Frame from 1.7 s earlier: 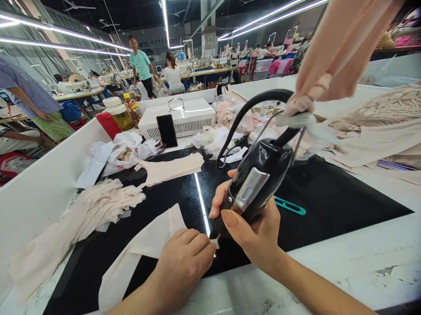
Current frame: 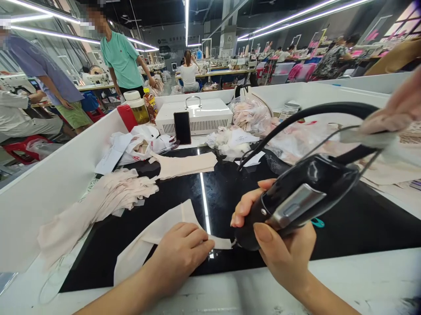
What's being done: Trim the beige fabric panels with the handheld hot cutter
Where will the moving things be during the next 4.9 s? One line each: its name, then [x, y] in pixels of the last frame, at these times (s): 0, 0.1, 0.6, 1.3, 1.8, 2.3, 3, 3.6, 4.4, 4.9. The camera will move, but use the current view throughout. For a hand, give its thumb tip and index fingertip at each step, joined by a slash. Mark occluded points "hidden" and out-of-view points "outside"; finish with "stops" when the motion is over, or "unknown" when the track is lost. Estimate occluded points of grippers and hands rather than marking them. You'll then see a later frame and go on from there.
black handheld hot cutter: [297, 199] [297, 198] [292, 200] [259, 187] [254, 190] [270, 192] [268, 202] [285, 203] [273, 163] [250, 170]
beige fabric panel: [160, 232] [161, 232] [165, 232] [161, 234] [161, 231] [160, 230] [161, 231] [161, 231] [192, 229] [189, 250]
left hand: [211, 247]/[213, 248] [211, 247]/[212, 249] [212, 249]/[216, 250] [213, 248]/[216, 250] [212, 251]/[215, 250] [212, 251]/[214, 251] [213, 251]/[214, 253] [213, 251]/[213, 252] [180, 236]/[189, 244] [209, 239]/[208, 220]
right hand: [255, 215]/[263, 189] [253, 217]/[263, 188] [253, 213]/[261, 188] [225, 202]/[238, 180] [222, 205]/[234, 183] [234, 207]/[248, 183] [231, 221]/[242, 193] [247, 223]/[256, 193] [245, 173]/[258, 169] [223, 178]/[237, 175]

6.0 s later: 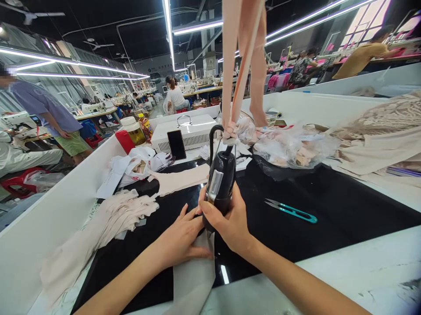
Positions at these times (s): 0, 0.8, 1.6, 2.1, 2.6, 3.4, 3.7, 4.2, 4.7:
black handheld hot cutter: [220, 186] [234, 178] [235, 184] [231, 193] [232, 198] [234, 192] [236, 189] [241, 196] [231, 183]
beige fabric panel: [194, 270] [194, 271] [193, 273] [192, 274] [190, 275] [199, 249] [194, 250] [183, 276] [186, 278]
left hand: [210, 260]/[217, 218] [213, 264]/[209, 240] [212, 265]/[213, 238] [210, 264]/[223, 224] [210, 258]/[222, 223] [204, 271]/[204, 262] [188, 264]/[199, 262] [197, 236]/[202, 234] [196, 237]/[203, 235]
right hand: [198, 201]/[210, 191] [212, 189]/[221, 181] [209, 197]/[220, 192] [206, 210]/[216, 200] [206, 217]/[213, 201] [212, 205]/[221, 188] [213, 202]/[221, 184] [220, 213]/[225, 191] [210, 195]/[220, 176]

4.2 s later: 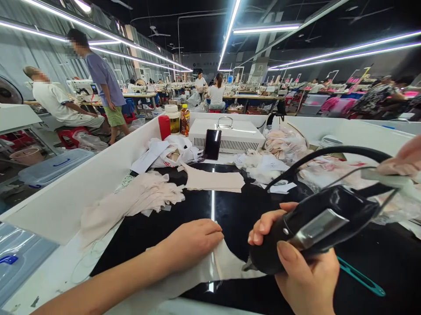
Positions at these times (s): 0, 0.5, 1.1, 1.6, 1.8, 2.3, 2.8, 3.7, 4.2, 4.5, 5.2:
black handheld hot cutter: [312, 227] [325, 213] [287, 185] [290, 190] [292, 195] [303, 202] [313, 204] [295, 208] [309, 212] [362, 231] [367, 256]
beige fabric panel: [195, 274] [198, 278] [200, 277] [200, 275] [200, 275] [198, 276] [196, 279] [193, 277] [193, 274] [183, 256] [179, 253]
left hand: [217, 241]/[222, 241] [215, 242]/[222, 242] [215, 241]/[222, 242] [212, 242]/[222, 242] [212, 243]/[223, 242] [212, 248]/[223, 246] [220, 251]/[224, 251] [218, 261]/[227, 261] [216, 259]/[226, 261] [232, 271]/[241, 274] [225, 274]/[239, 271]
right hand: [275, 235]/[283, 212] [273, 212]/[283, 194] [238, 188]/[252, 177] [240, 190]/[252, 178] [243, 195]/[254, 182] [249, 203]/[259, 188] [262, 205]/[273, 191] [255, 212]/[266, 196] [269, 219]/[279, 201] [306, 233]/[316, 213] [310, 252]/[320, 225]

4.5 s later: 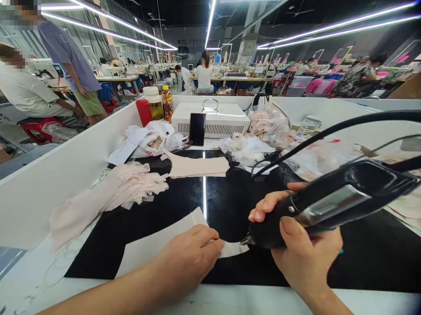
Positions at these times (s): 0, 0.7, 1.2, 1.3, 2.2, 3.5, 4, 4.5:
black handheld hot cutter: [330, 201] [336, 221] [312, 204] [310, 204] [281, 194] hidden hidden [340, 182]
beige fabric panel: [168, 243] [164, 241] [166, 246] [166, 246] [166, 247] hidden hidden [194, 180]
left hand: [215, 251]/[224, 252] [210, 254]/[223, 250] [214, 259]/[229, 253] [215, 260]/[230, 253] [220, 258]/[229, 251] unknown
right hand: [279, 211]/[290, 190] [282, 228]/[293, 201] [264, 215]/[275, 193] [264, 215]/[275, 193] [244, 204]/[256, 185] unknown

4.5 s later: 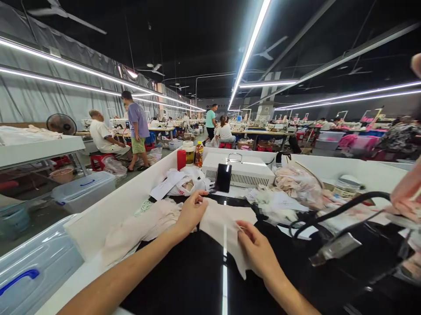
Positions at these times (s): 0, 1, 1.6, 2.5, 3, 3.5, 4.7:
beige fabric panel: [225, 226] [224, 214] stops
beige fabric panel: hidden hidden [156, 221] [187, 292] outside outside outside
left hand: [206, 202]/[208, 195] [205, 206]/[206, 201] [151, 212]/[152, 217] [186, 281]/[188, 285] [189, 272]/[198, 304] unknown
right hand: [237, 230]/[232, 227] [244, 214]/[243, 208] [232, 252]/[222, 250] [190, 283]/[192, 283] outside/[196, 314] outside outside/[187, 305]

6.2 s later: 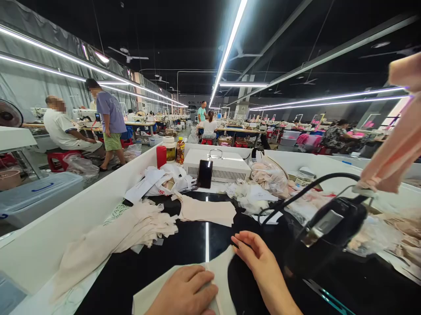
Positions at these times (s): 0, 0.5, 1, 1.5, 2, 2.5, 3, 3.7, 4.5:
black handheld hot cutter: [324, 234] [324, 234] [324, 234] [302, 230] [309, 268] [303, 266] [301, 268] [301, 266] [302, 270]
beige fabric panel: [194, 284] [194, 285] [197, 284] [193, 282] [186, 279] stops
left hand: outside/[216, 290] [218, 309]/[217, 287] [212, 305]/[217, 288] [208, 300]/[218, 288] outside outside outside outside outside
right hand: [235, 240]/[235, 238] [225, 285]/[211, 273] unknown

